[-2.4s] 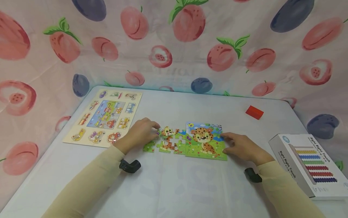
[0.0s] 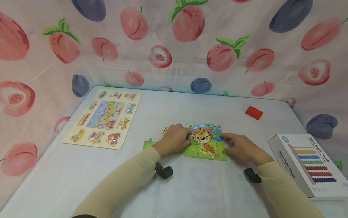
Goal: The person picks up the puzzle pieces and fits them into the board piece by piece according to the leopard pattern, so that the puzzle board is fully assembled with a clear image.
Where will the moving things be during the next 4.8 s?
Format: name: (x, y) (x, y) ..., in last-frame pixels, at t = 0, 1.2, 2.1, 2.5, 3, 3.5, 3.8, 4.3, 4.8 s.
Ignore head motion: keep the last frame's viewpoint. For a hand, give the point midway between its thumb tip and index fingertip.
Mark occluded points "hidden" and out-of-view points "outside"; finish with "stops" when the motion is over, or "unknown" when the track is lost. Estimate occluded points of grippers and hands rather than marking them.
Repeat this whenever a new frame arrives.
left hand: (192, 138) (193, 137) (193, 138) (191, 138) (178, 133) (167, 131) (164, 132) stops

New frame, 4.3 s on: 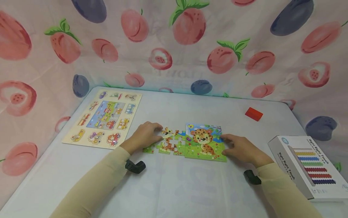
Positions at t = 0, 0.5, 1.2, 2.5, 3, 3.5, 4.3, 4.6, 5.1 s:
leopard face jigsaw piece: (168, 133) (168, 133) (168, 132) (169, 132) (177, 133) (184, 137) (193, 138) (196, 138) (199, 138)
left hand: (164, 134) (164, 134) (165, 133) (167, 132) (176, 134) (183, 137) (192, 140) (194, 140) (197, 140)

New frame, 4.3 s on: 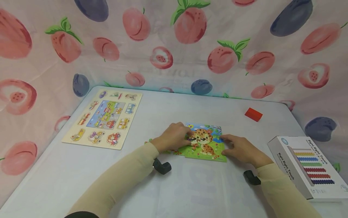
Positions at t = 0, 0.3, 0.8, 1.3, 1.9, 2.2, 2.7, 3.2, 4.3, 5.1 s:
leopard face jigsaw piece: (194, 137) (197, 137) (200, 138) (203, 138) stops
left hand: (193, 140) (195, 140) (197, 140) (200, 140) (202, 140) (203, 140) (203, 140) (205, 141) (204, 141) (192, 135)

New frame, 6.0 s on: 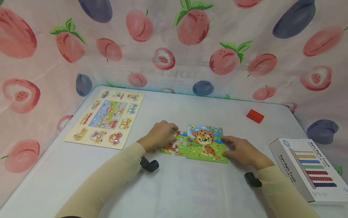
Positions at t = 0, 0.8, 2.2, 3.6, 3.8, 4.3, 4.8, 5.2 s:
blue and green jigsaw piece: (182, 136) (181, 135) (181, 135) (205, 139) (208, 138) (216, 137) (217, 138) (218, 140)
left hand: (178, 134) (179, 135) (179, 134) (202, 140) (204, 141) (208, 144) (213, 142) (214, 142)

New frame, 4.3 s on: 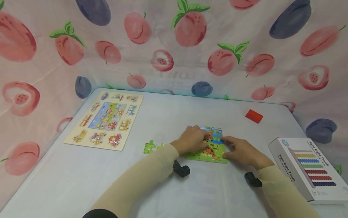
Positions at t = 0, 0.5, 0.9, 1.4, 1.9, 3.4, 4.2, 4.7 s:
left hand: (207, 144) (212, 143) (213, 142) (214, 143) (213, 143) (178, 148) stops

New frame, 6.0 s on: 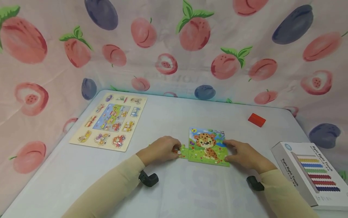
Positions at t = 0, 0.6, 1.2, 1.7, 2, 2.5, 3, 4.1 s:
green jigsaw piece with leopard tail: (183, 153) (184, 152) (191, 149) (201, 152) (208, 152) (216, 154) (220, 155) (221, 155)
left hand: (181, 151) (181, 149) (189, 147) (199, 152) (205, 152) (211, 153) (215, 154) (218, 153)

